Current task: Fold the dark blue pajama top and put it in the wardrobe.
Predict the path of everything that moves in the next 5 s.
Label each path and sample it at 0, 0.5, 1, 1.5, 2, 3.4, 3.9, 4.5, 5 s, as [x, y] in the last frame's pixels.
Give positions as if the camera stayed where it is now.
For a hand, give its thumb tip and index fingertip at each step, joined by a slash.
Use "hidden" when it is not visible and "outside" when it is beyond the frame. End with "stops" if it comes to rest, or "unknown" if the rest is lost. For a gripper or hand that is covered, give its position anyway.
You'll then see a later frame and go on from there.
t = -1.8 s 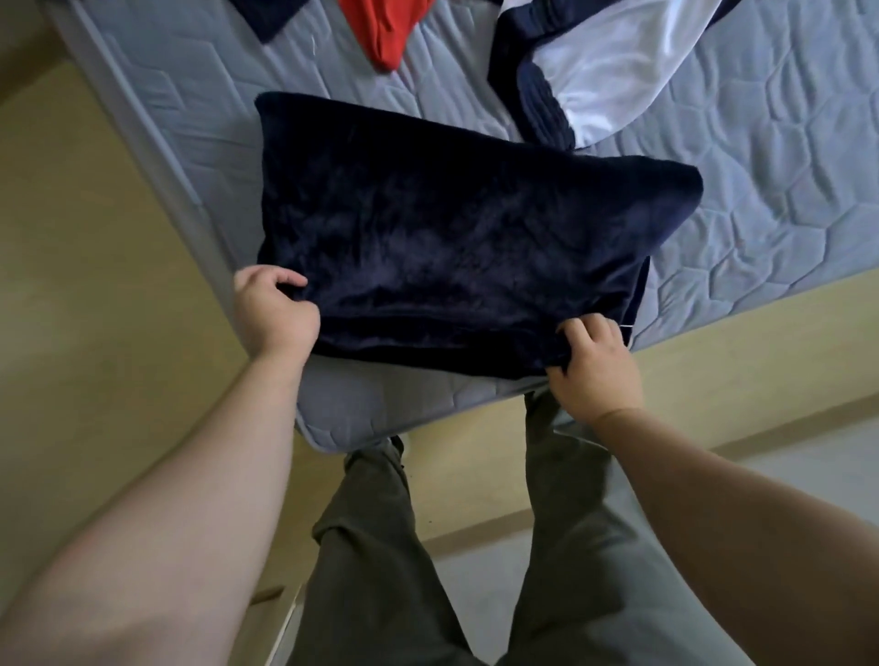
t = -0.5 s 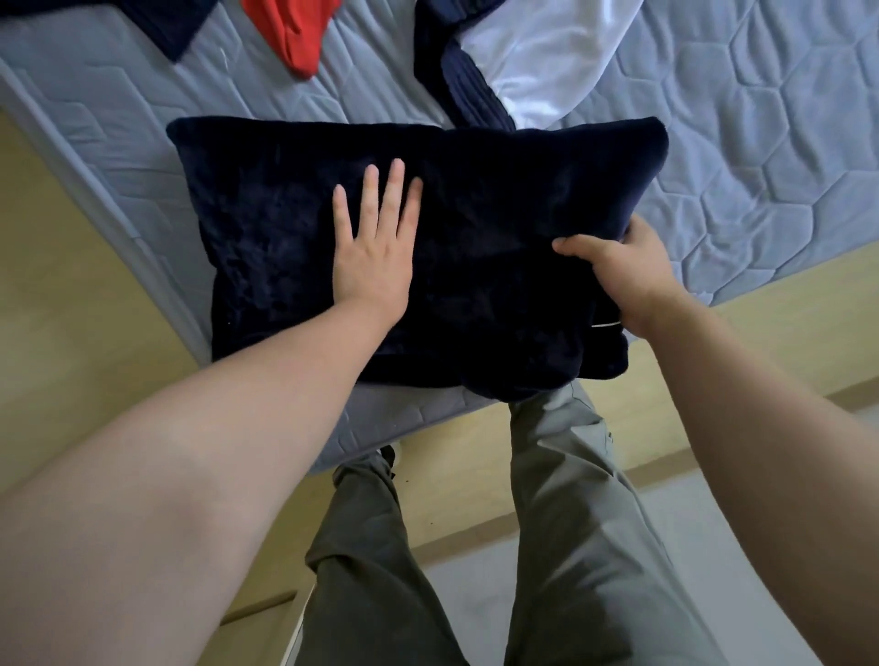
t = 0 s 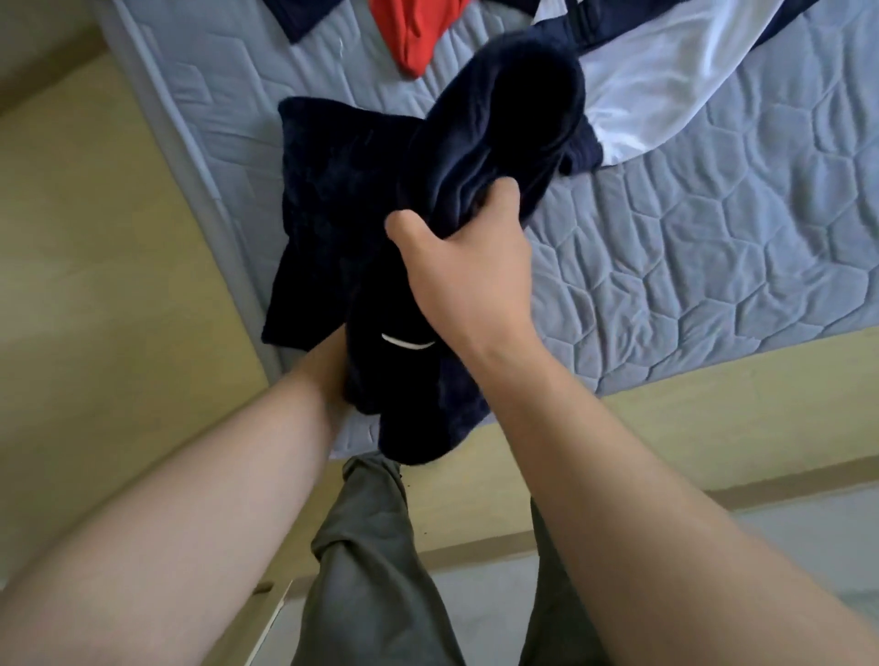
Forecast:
dark blue pajama top: [412, 220] [347, 212] [357, 222] [371, 240] [206, 339] hidden hidden hidden hidden
right hand: [402, 211]/[457, 213] [254, 243]/[299, 190] [367, 233]/[382, 167] [422, 227]/[442, 249] [268, 294]/[324, 290] unknown

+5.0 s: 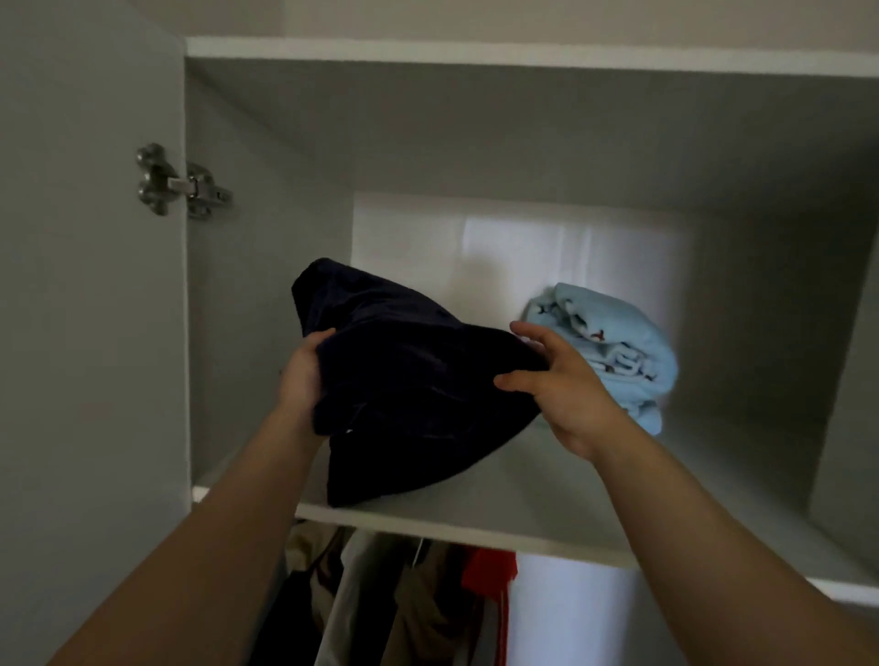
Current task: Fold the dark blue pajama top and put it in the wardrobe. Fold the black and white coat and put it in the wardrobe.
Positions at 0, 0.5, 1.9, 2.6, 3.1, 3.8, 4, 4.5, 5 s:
dark blue pajama top: [412, 384] [421, 378] [392, 361] [422, 365] [422, 365] hidden hidden hidden hidden
left hand: [340, 333]/[361, 331] [380, 406]/[390, 346] [352, 396]/[351, 350] [460, 420]/[447, 386] [609, 483]/[616, 474] unknown
right hand: [493, 384]/[503, 329] [446, 426]/[442, 364] [409, 394]/[413, 360] [494, 382]/[500, 400] [662, 493]/[667, 481] unknown

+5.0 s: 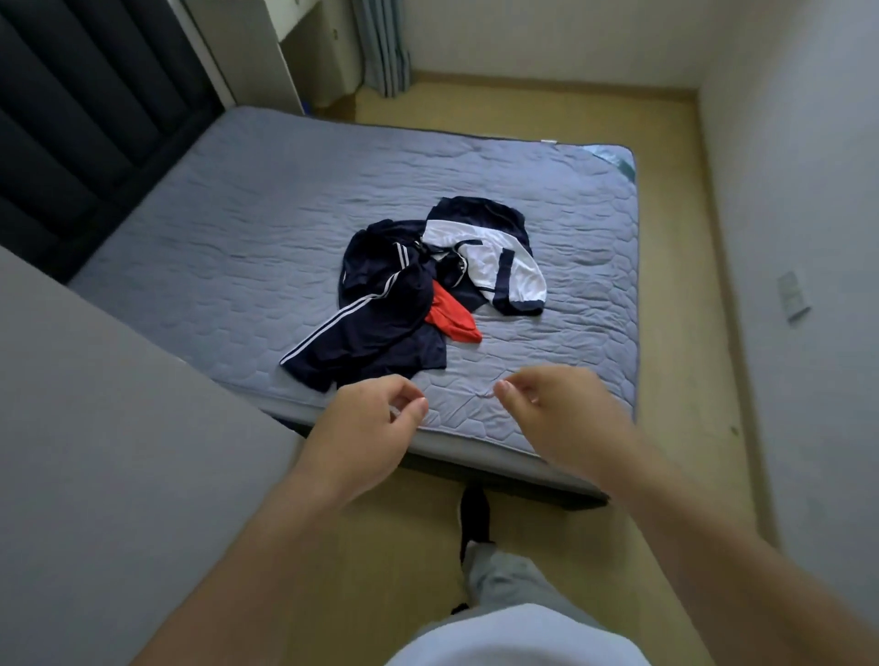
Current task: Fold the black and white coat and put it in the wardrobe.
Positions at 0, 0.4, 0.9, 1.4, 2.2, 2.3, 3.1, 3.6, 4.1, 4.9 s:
black and white zip coat: [488, 264] [488, 264] [488, 264] [488, 264] [439, 292] [433, 289] [446, 283] [473, 206] [507, 181] [511, 196]
left hand: [422, 400]/[422, 405] [389, 302]/[390, 305] [420, 313]/[424, 306] [425, 386]/[440, 361] [430, 324]/[433, 338] [431, 319]/[439, 333] [429, 186]/[429, 199] [442, 71]/[435, 97] [453, 98]/[444, 102] [464, 210]/[472, 251]
right hand: [498, 381]/[508, 403] [447, 286]/[462, 307] [458, 300]/[465, 302] [485, 330]/[492, 318] [442, 343]/[439, 353] [433, 338]/[433, 342] [465, 219]/[460, 234] [459, 138]/[490, 101] outside outside

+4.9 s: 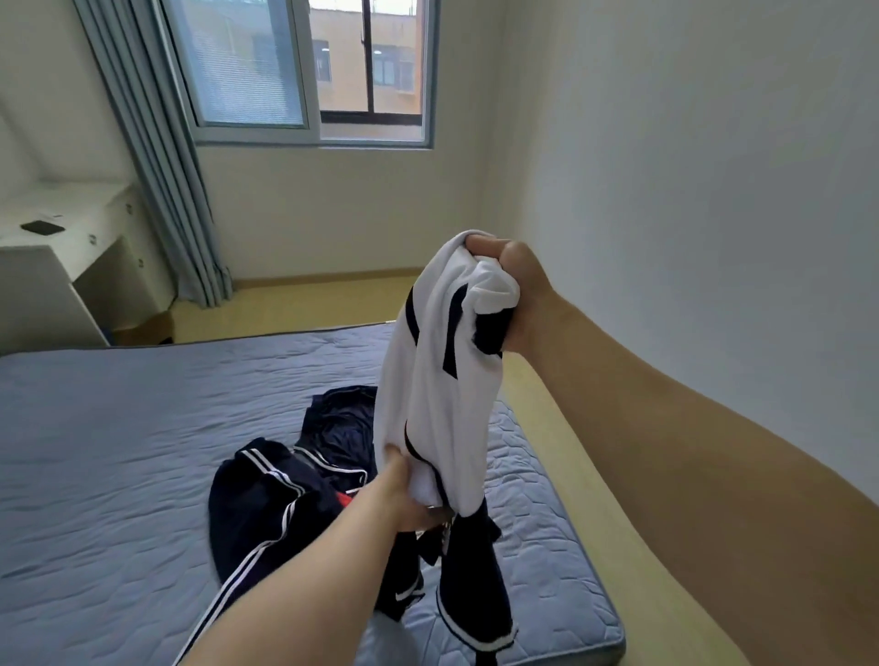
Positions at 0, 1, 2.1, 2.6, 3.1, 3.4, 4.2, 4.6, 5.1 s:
black and white zip coat: [442, 405] [402, 481] [470, 463] [457, 465] [431, 430] [418, 416] [401, 444] [385, 438] [384, 418]
left hand: [422, 441]/[445, 480] [394, 423]/[414, 410] [434, 341]/[445, 324] [430, 350]/[447, 372] [401, 262]/[408, 297] [426, 301]/[443, 273] [390, 311]/[394, 299] [410, 297]/[397, 294] [379, 268]/[374, 280]
right hand: [461, 254]/[489, 274] [440, 347]/[425, 356] [515, 318]/[481, 324] [518, 323]/[490, 321] [556, 413]/[530, 407] [523, 387]/[528, 394] [534, 407]/[514, 388] [469, 438]/[466, 373] [431, 402]/[432, 423]

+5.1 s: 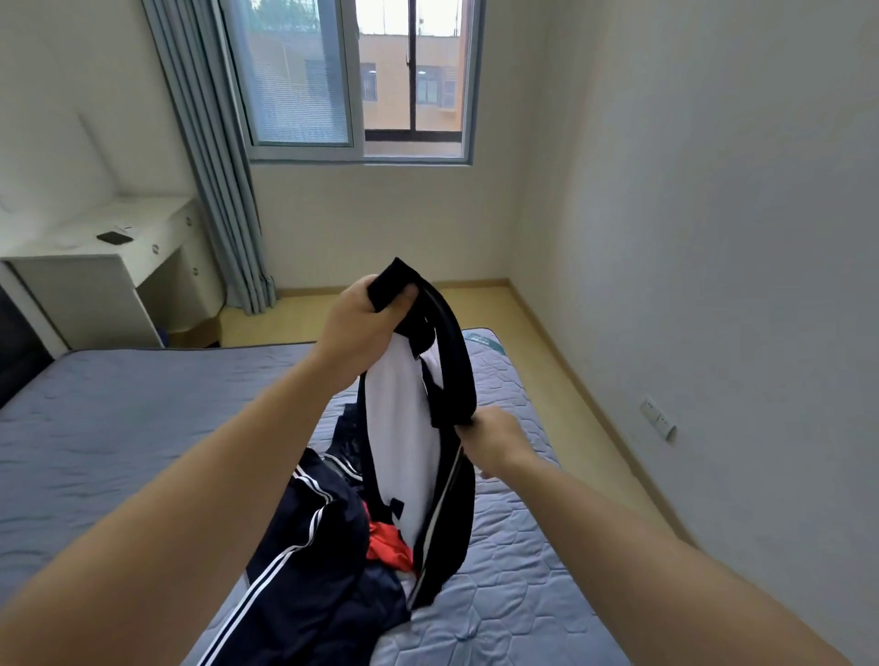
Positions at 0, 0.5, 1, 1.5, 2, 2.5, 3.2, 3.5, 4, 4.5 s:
black and white zip coat: [412, 433] [454, 503] [471, 520] [464, 628] [462, 517] [463, 550] [488, 528] [464, 549] [452, 538] [448, 511]
left hand: [412, 286]/[407, 298] [345, 391]/[351, 396] [372, 465]/[379, 476] [362, 565]/[353, 589] [399, 452]/[390, 442] [445, 601]/[448, 591] [534, 526]/[528, 532] [452, 570]/[445, 581] [451, 567]/[445, 565] [491, 481]/[474, 484]
right hand: [459, 420]/[459, 443] [545, 366]/[562, 382] [558, 452]/[585, 485] [572, 573]/[592, 592] [494, 434]/[498, 424] [564, 571]/[573, 563] [512, 584]/[507, 555] [523, 623]/[516, 615] [518, 584]/[513, 584] [503, 499]/[493, 508]

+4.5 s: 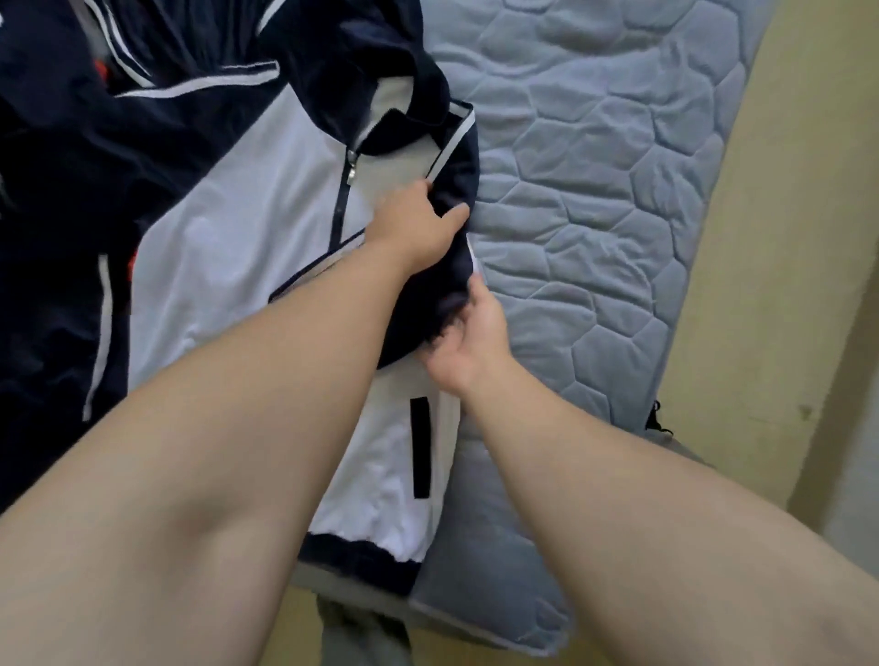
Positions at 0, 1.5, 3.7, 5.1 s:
black and white zip coat: [295, 261] [285, 309] [340, 240] [287, 306]
left hand: [462, 207]/[428, 189] [303, 363]/[301, 320] outside [194, 427]/[186, 420]
right hand: [462, 273]/[428, 285] [423, 187]/[423, 205] outside [363, 269]/[366, 237]

